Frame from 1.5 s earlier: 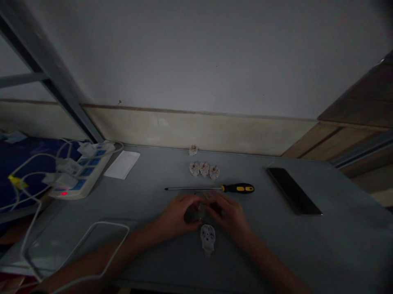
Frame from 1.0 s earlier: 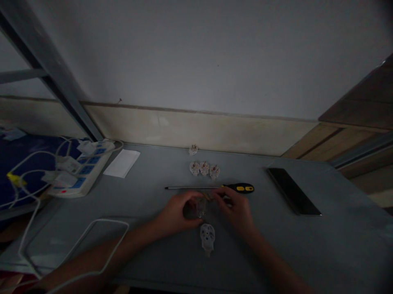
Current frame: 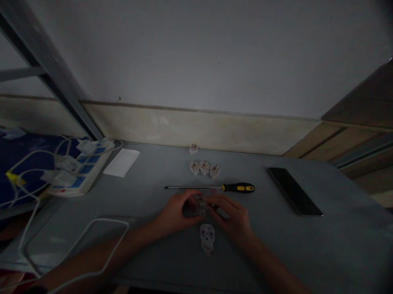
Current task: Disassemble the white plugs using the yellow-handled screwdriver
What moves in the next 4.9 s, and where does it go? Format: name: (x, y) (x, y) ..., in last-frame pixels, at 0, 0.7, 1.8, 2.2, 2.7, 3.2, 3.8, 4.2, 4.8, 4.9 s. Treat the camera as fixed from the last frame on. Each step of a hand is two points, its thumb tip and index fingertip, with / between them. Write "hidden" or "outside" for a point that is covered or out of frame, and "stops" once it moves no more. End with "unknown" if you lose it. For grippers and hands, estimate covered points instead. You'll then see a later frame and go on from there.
clear plug body with brass prongs: (201, 205) (200, 207) (200, 204) (200, 204) (200, 203) (200, 203) (201, 202) (206, 210) (215, 196) (218, 192)
left hand: (203, 219)/(203, 196) (202, 220)/(204, 196) (200, 214)/(202, 191) (199, 213)/(201, 191) (199, 214)/(202, 190) (199, 214)/(203, 191) (199, 214)/(202, 191) (209, 225)/(207, 196) (211, 241)/(206, 199) (211, 262)/(210, 213)
right hand: (211, 205)/(205, 202) (209, 207)/(202, 205) (214, 196)/(212, 195) (214, 200)/(211, 201) (213, 203)/(207, 205) (214, 204)/(207, 206) (216, 199)/(211, 193) (214, 205)/(198, 198) (222, 201)/(211, 186) (223, 196)/(213, 182)

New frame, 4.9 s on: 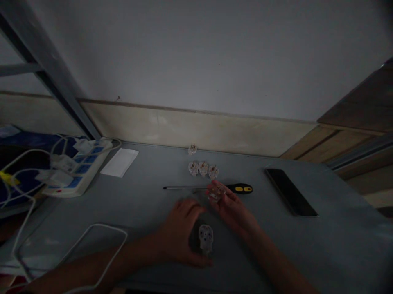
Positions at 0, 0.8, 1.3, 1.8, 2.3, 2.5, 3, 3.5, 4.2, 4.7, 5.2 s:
clear plug body with brass prongs: (217, 193) (211, 203) (205, 208) (205, 209) (206, 210) (206, 210) (204, 208) (203, 207) (203, 207) (199, 214) (200, 218)
white plug cover: (206, 237) (197, 207) (197, 209) (199, 208) (202, 209) (201, 207) (200, 206) (199, 206) (198, 203) (199, 208) (200, 216)
left hand: (210, 262)/(209, 214) (199, 224)/(199, 198) (197, 225)/(202, 198) (196, 225)/(203, 197) (203, 224)/(206, 194) (201, 214)/(205, 196) (203, 215)/(203, 199) (202, 215)/(200, 197) (201, 205)/(202, 195) (200, 205)/(196, 198) (200, 210)/(202, 209)
right hand: (223, 197)/(212, 183) (214, 205)/(208, 194) (207, 211)/(205, 201) (205, 211)/(205, 204) (205, 208)/(205, 202) (205, 209)/(205, 203) (203, 214)/(203, 201) (202, 213)/(201, 197) (194, 216)/(197, 203) (201, 209)/(202, 218) (205, 208)/(216, 221)

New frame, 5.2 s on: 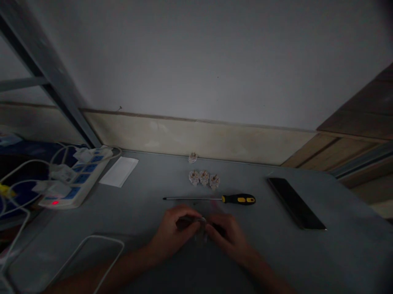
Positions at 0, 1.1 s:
clear plug body with brass prongs: (201, 233) (202, 241)
white plug cover: (201, 230) (202, 243)
yellow and black screwdriver: (225, 198) (249, 186)
left hand: (201, 224)/(203, 223) (195, 215)/(198, 215)
right hand: (206, 222)/(218, 236) (267, 178)/(266, 170)

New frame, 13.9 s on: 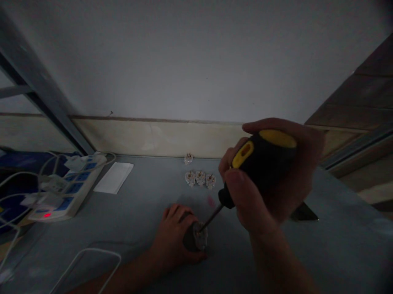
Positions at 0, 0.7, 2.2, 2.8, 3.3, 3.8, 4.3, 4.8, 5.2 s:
yellow and black screwdriver: (227, 198) (244, 198) (254, 196) (248, 198) (244, 205) hidden (236, 222) (232, 216) (239, 222)
right hand: (224, 169)/(254, 131) (269, 160)/(281, 129) (281, 146)/(300, 119) (262, 149)/(278, 126) (289, 162)/(271, 133) unknown

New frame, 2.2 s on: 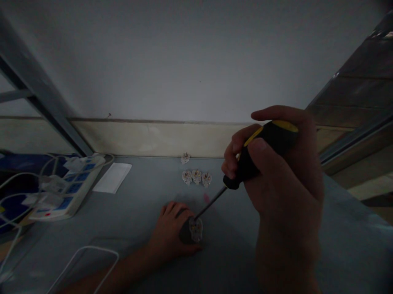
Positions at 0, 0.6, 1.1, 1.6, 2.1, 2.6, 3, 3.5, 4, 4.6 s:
yellow and black screwdriver: (231, 181) (227, 183) (221, 188) (217, 198) (211, 197) (209, 194) (215, 199) (216, 194) (211, 192) (208, 189)
right hand: (250, 139)/(264, 118) (237, 142)/(249, 124) (253, 151)/(241, 129) (282, 155)/(238, 147) (278, 146)/(237, 145) (281, 147)/(241, 140) (255, 181)/(270, 142) (254, 167)/(266, 142) (252, 159)/(247, 134) (238, 162)/(237, 135)

